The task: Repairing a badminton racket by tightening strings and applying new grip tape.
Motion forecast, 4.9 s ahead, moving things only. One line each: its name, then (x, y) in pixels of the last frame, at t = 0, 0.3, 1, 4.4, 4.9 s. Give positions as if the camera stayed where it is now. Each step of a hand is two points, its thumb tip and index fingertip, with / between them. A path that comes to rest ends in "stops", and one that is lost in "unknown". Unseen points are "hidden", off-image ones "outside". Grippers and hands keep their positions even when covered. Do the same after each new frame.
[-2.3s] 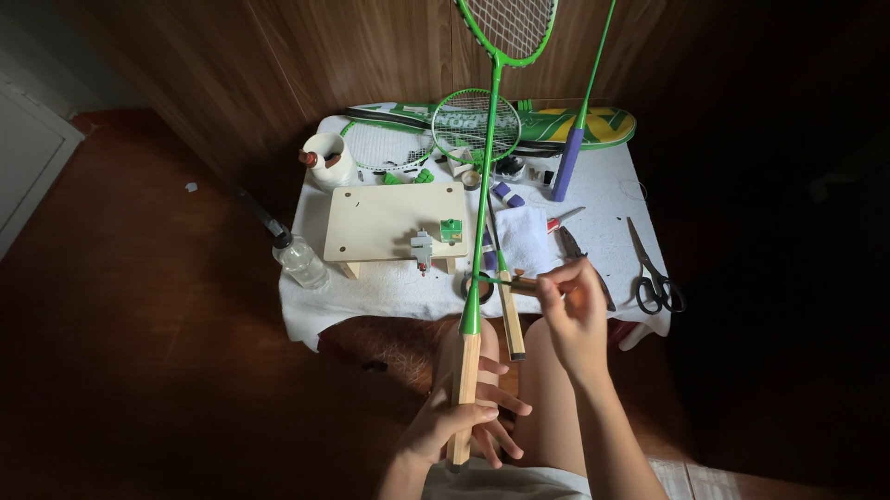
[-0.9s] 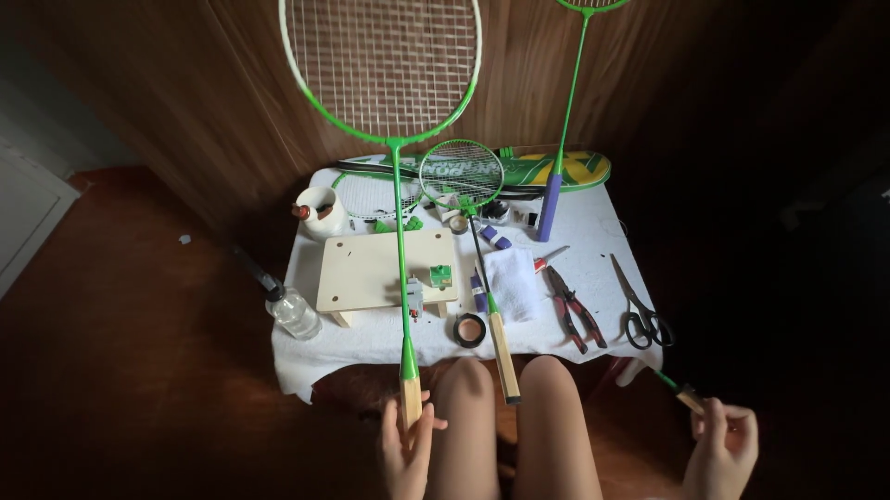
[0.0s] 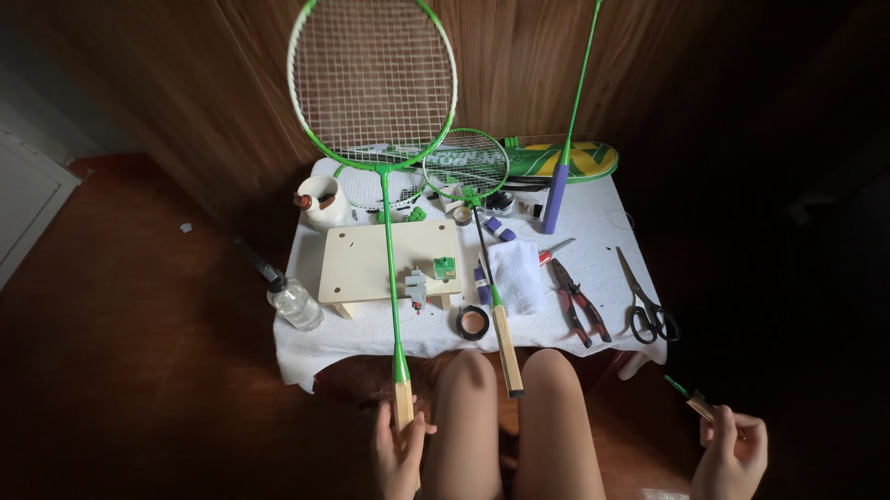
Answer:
green-shaft badminton racket with bare wooden handle: (388, 222) (385, 167) (466, 66) (509, 55) (511, 51)
nail polish brush cap: (698, 406) (704, 404) (677, 305) hidden hidden
left hand: (419, 417)/(409, 396) (424, 375)/(419, 360) (488, 258)/(490, 248) (508, 189)/(497, 182) (512, 192)/(492, 183)
right hand: (723, 408)/(718, 423) (731, 409)/(722, 423) (669, 313)/(656, 297) unknown

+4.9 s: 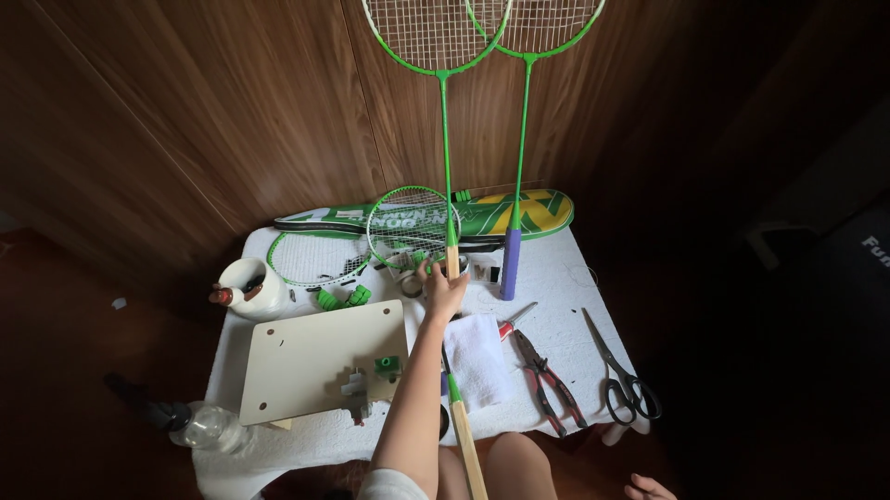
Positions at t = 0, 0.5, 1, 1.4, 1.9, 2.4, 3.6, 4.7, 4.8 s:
green-shaft badminton racket with bare wooden handle: (446, 128) (444, 158) stops
nail polish brush cap: hidden outside outside (591, 499) (419, 349) (398, 339) (401, 341) stops
left hand: (468, 273)/(446, 261) (393, 289)/(405, 256) outside/(361, 449) outside outside outside outside (395, 363)/(382, 347) (395, 364)/(383, 348)

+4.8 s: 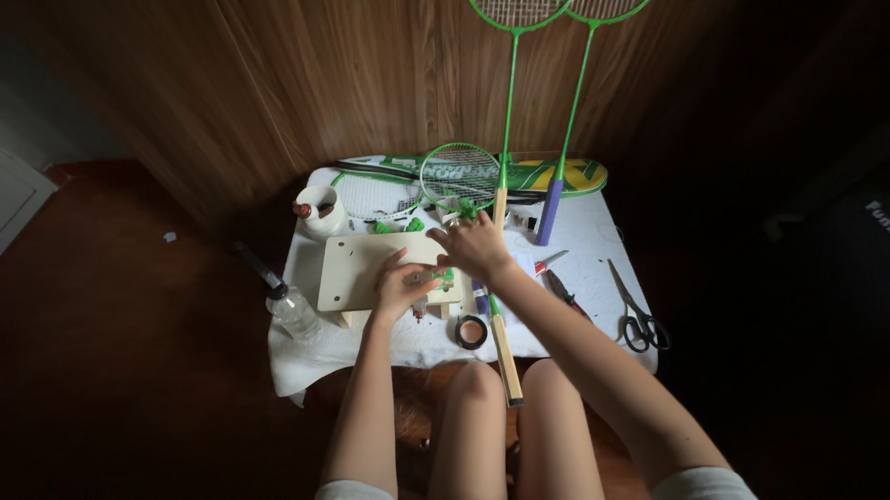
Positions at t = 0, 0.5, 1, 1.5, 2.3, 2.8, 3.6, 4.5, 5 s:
black-shaft badminton racket with bare wooden handle: (483, 264) (483, 264) (483, 264) (483, 264) (483, 264) (483, 264) (481, 266) (468, 234) (492, 215)
left hand: (438, 284)/(428, 271) (441, 284)/(431, 271) (439, 284)/(429, 271) (437, 284)/(427, 271) (436, 283)/(425, 268) (434, 281)/(423, 270) (433, 281)/(420, 270) (433, 282)/(416, 260) (406, 260)/(403, 239)
right hand: (434, 267)/(440, 243) (439, 267)/(462, 250) (437, 267)/(454, 253) (442, 255)/(446, 256) (439, 264)/(442, 260) (438, 273)/(441, 247) (497, 371)/(492, 369) (521, 368)/(530, 348) (544, 421)/(553, 392)

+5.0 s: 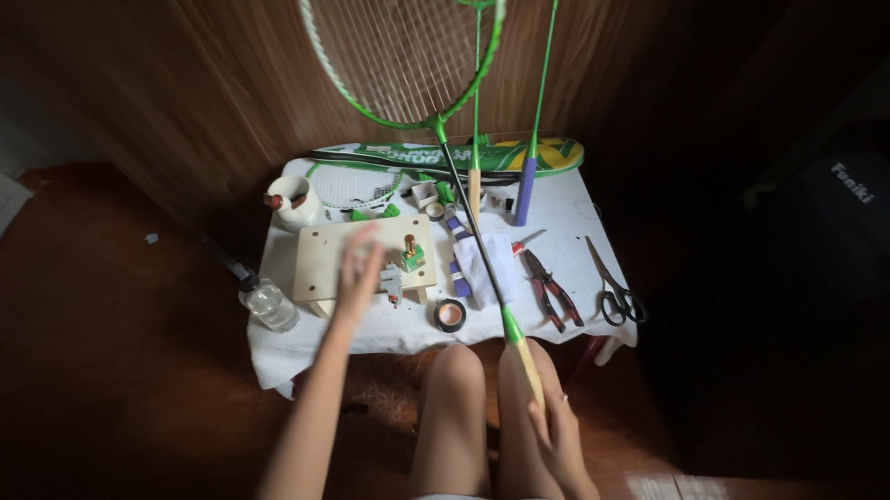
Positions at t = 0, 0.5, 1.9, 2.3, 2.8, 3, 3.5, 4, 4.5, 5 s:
black-shaft badminton racket with bare wooden handle: (464, 201) (324, 249) (344, 215) (334, 215) (340, 200) (347, 182) (377, 180) (367, 184) (378, 182) (365, 190)
purple grip tape roll with white band: (458, 278) (458, 278) (505, 459) (470, 457) (456, 448) (457, 426) (486, 336) (466, 337) (472, 338) (474, 345)
left hand: (381, 251)/(379, 230) (397, 390)/(403, 379) (427, 339)/(435, 311) (452, 338)/(434, 304) (448, 340)/(434, 300) (440, 328)/(447, 311) (463, 345)/(456, 311) (459, 328)/(446, 299) stops
right hand: (529, 403)/(537, 374) (483, 331)/(482, 327) (514, 482)/(485, 449) (475, 486)/(462, 452) (460, 478)/(452, 440) (463, 454)/(456, 413) (498, 357)/(491, 329) (487, 340)/(488, 327) (489, 333)/(482, 332) (498, 326)/(484, 338)

